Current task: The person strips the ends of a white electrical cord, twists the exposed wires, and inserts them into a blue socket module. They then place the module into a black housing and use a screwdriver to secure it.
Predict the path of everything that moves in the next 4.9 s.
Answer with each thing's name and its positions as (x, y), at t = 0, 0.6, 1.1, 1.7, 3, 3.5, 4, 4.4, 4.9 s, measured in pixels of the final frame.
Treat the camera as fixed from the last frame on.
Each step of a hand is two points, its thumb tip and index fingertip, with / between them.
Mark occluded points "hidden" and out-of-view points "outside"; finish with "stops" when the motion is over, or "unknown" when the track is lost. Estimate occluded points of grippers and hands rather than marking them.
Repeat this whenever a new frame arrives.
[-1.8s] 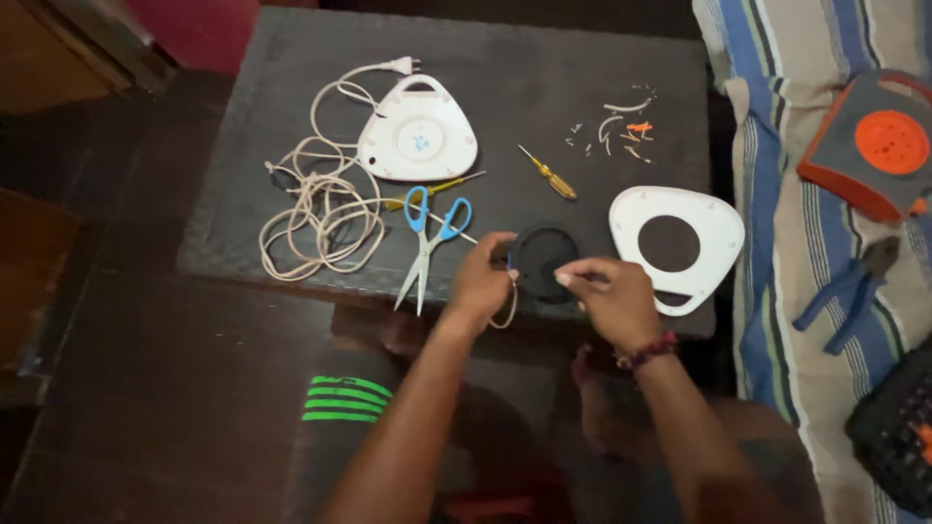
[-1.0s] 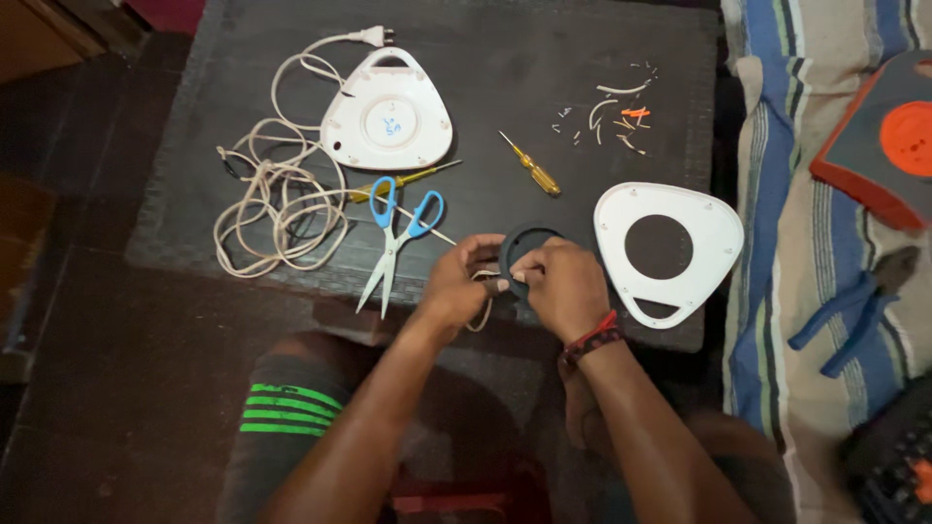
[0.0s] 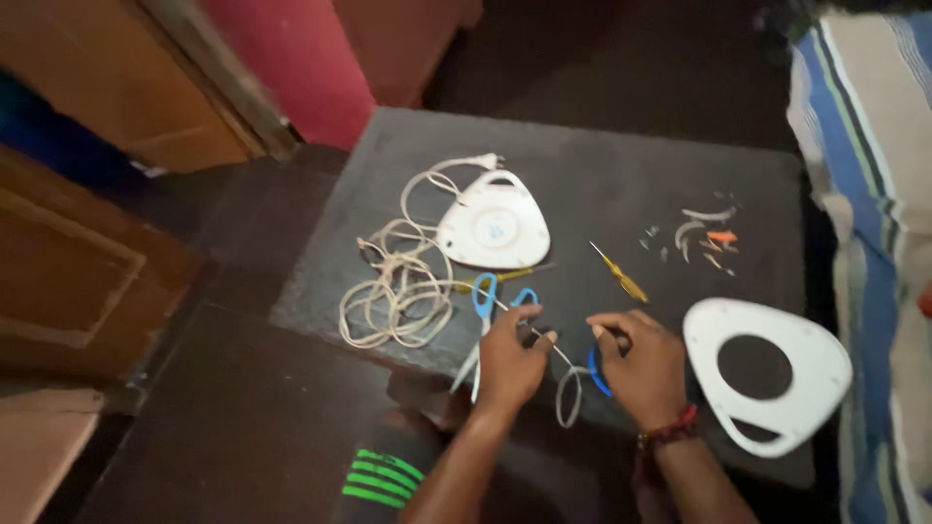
round black and blue socket housing: (609, 364) (620, 370) (620, 370) (620, 370) (620, 370) (620, 370) (627, 378) (621, 385) (619, 379)
long yellow screwdriver: (502, 277) (502, 277) (502, 277) (501, 281) (709, 380) (717, 398) (699, 355) (673, 353) (670, 365)
small black plastic piece: (527, 335) (505, 335) (504, 342) (498, 341) hidden (582, 357) hidden hidden hidden
left hand: (551, 341)/(534, 313) (520, 340)/(516, 323) (521, 341)/(507, 323) (516, 343)/(506, 329) (658, 389)/(656, 352) (604, 371)/(580, 342) (593, 382)/(576, 349) (593, 378)/(591, 364) (588, 370)/(586, 357)
right hand: (600, 332)/(594, 322) (588, 311)/(610, 277) (526, 310)/(509, 265) (547, 301)/(544, 297) (716, 357)/(713, 345) (756, 370)/(732, 372) (745, 332)/(713, 335) (688, 338)/(665, 341) (675, 365)/(662, 355)

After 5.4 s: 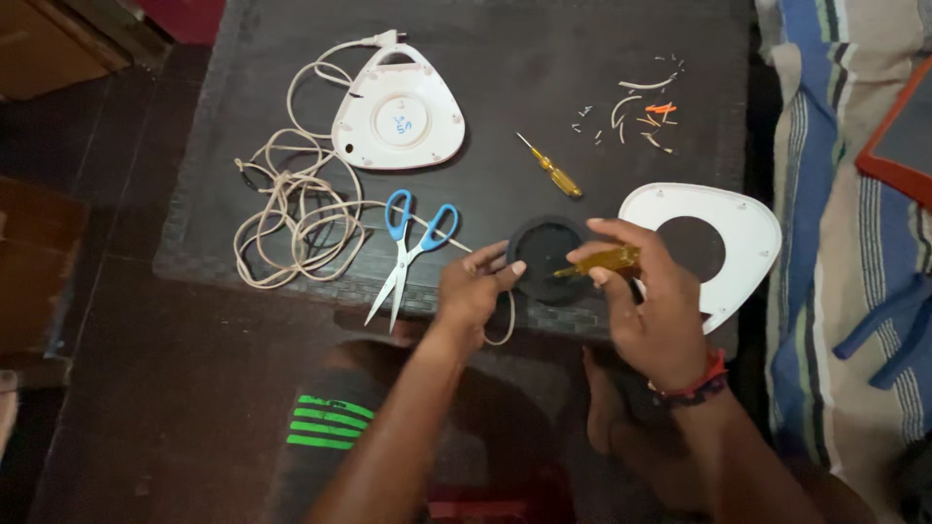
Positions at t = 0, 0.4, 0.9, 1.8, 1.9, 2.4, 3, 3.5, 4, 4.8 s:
long yellow screwdriver: (597, 263) (584, 269) (578, 269) (547, 285) hidden hidden hidden (564, 303) hidden hidden
right hand: (596, 266)/(598, 223) (581, 273)/(578, 234) (568, 274)/(572, 242) (567, 285)/(535, 246) (576, 290)/(539, 253) (541, 310)/(515, 264) (546, 310)/(525, 257) (524, 309)/(558, 279) (567, 302)/(534, 258) (561, 297)/(530, 258)

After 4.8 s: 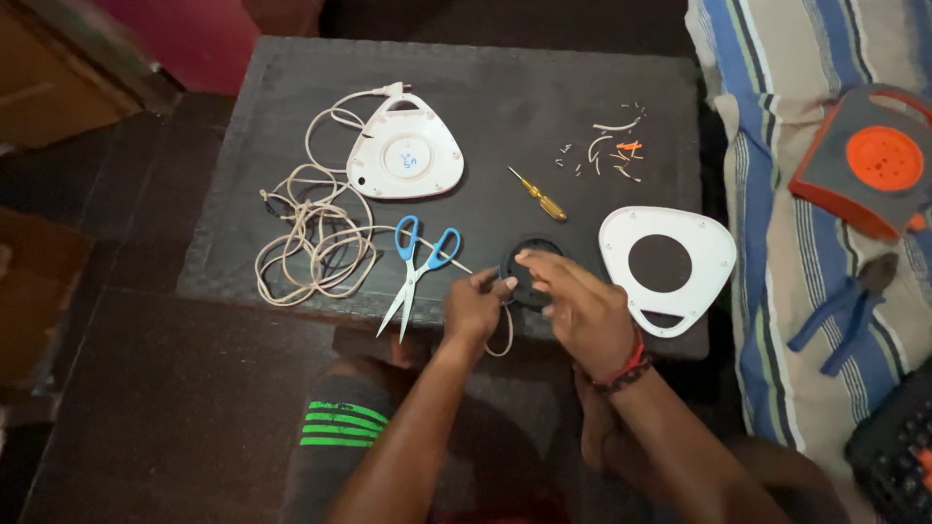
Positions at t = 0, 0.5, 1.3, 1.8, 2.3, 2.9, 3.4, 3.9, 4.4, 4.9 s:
round black and blue socket housing: (533, 271) (534, 268) (531, 266) (531, 266) (535, 269) (537, 271) (533, 253) (522, 244) (535, 250) (557, 302)
long yellow screwdriver: hidden (556, 288) (550, 277) (551, 272) (554, 279) (672, 223) (629, 182) (586, 156) (581, 161) (600, 277)
left hand: (512, 285)/(505, 273) (514, 283)/(499, 269) (512, 279)/(497, 269) (515, 277)/(499, 268) (514, 278)/(498, 268) (518, 276)/(497, 255) (519, 238)/(491, 253) (510, 234)/(492, 220) (520, 241)/(518, 226) (550, 302)/(552, 267)
right hand: (550, 288)/(525, 254) (522, 281)/(556, 272) (533, 285)/(543, 273) (530, 279)/(540, 239) (540, 282)/(550, 271) (690, 194)/(683, 195) (614, 196)/(610, 191) (579, 171)/(599, 166) (567, 173)/(573, 166) (575, 278)/(580, 274)

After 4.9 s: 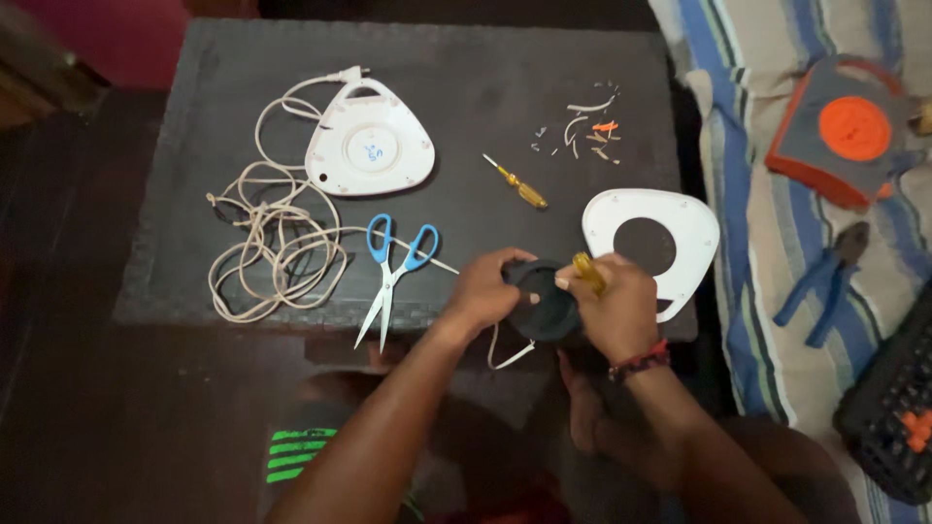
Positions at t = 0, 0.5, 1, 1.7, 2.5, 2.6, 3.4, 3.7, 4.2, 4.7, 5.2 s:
long yellow screwdriver: (588, 272) (579, 244) (566, 255) (558, 259) (554, 261) (554, 264) (590, 228) (590, 228) (571, 231) (552, 246) (573, 247)
left hand: (535, 301)/(534, 263) (542, 281)/(539, 265) (550, 285)/(544, 269) (544, 284)/(540, 272) (543, 282)/(542, 271) (542, 283)/(540, 272) (531, 308)/(516, 274) (530, 306)/(507, 283) stops
right hand: (562, 275)/(566, 270) (571, 244)/(572, 242) (568, 258)/(564, 245) (555, 264)/(556, 254) (551, 269)/(551, 254) (553, 270)/(550, 255) (578, 231)/(588, 187) (583, 230)/(608, 164) (559, 241)/(572, 182) (568, 247)/(547, 210) (542, 254)/(556, 205)

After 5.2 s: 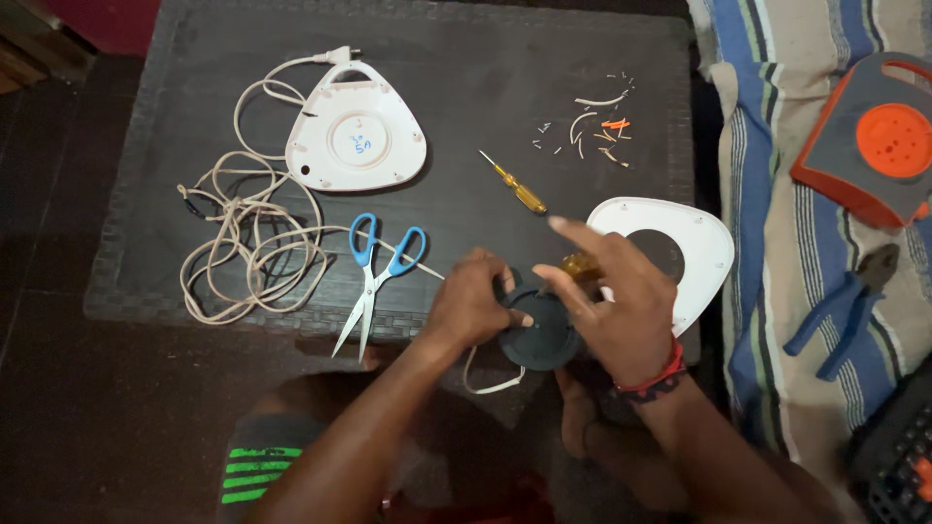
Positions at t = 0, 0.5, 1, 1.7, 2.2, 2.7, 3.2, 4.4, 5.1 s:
round black and blue socket housing: (540, 327) (540, 324) (542, 324) (538, 326) (538, 322) (539, 327) (538, 324) (541, 324) (437, 205)
long yellow screwdriver: (577, 269) (573, 270) (575, 264) (552, 266) (572, 260) (558, 263) (577, 262) (579, 252) (528, 210)
left hand: (528, 320)/(502, 290) (528, 320)/(501, 302) (529, 316)/(503, 301) (528, 322)/(499, 303) (527, 318)/(501, 302) (528, 318)/(504, 300) (528, 316)/(501, 302) (527, 313)/(500, 298) (415, 199)/(402, 206)
right hand: (540, 273)/(560, 219) (539, 275)/(565, 245) (573, 273)/(564, 229) (551, 279)/(534, 242) (539, 269)/(572, 220) (547, 270)/(548, 247) (548, 266)/(576, 215) (550, 251)/(594, 261) (532, 218)/(535, 218)

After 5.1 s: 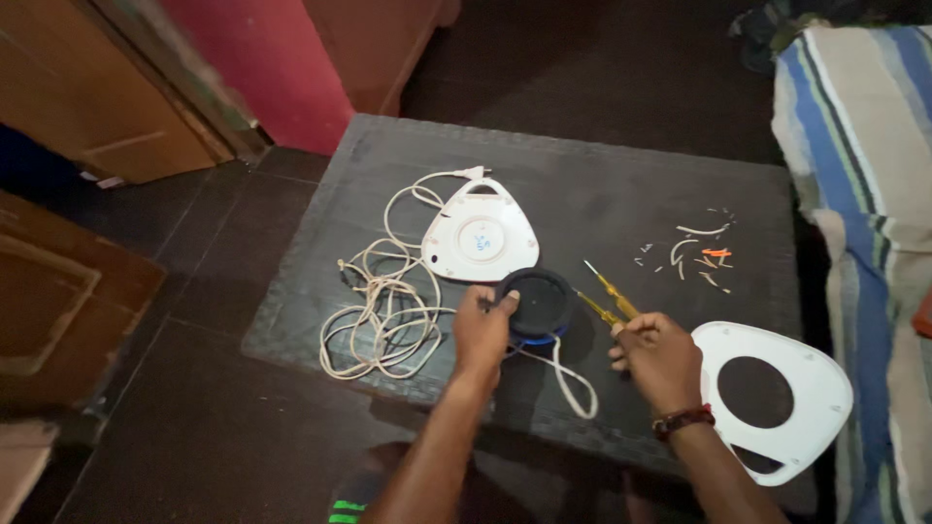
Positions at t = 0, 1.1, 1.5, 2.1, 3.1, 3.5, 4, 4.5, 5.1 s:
round black and blue socket housing: (534, 306) (619, 355) (657, 352) (670, 336) (631, 485) (561, 498) (544, 415) (579, 466) (514, 386)
blue-handled scissors: hidden (483, 359) (496, 347) (578, 201) (588, 236) stops
left hand: (516, 298)/(504, 302) (478, 378)/(465, 328) (502, 351)/(484, 302) (592, 209)/(596, 168) (633, 429)/(613, 395) (510, 436)/(544, 420) (487, 386)/(517, 359) (589, 455)/(588, 403) (484, 363)/(509, 359)
right hand: (620, 329)/(623, 329) (640, 337)/(628, 347) (681, 335)/(657, 346) (707, 319)/(682, 325) (649, 461)/(636, 417) outside/(618, 501) (568, 487)/(601, 416) (618, 489)/(610, 427) (592, 502)/(596, 437)

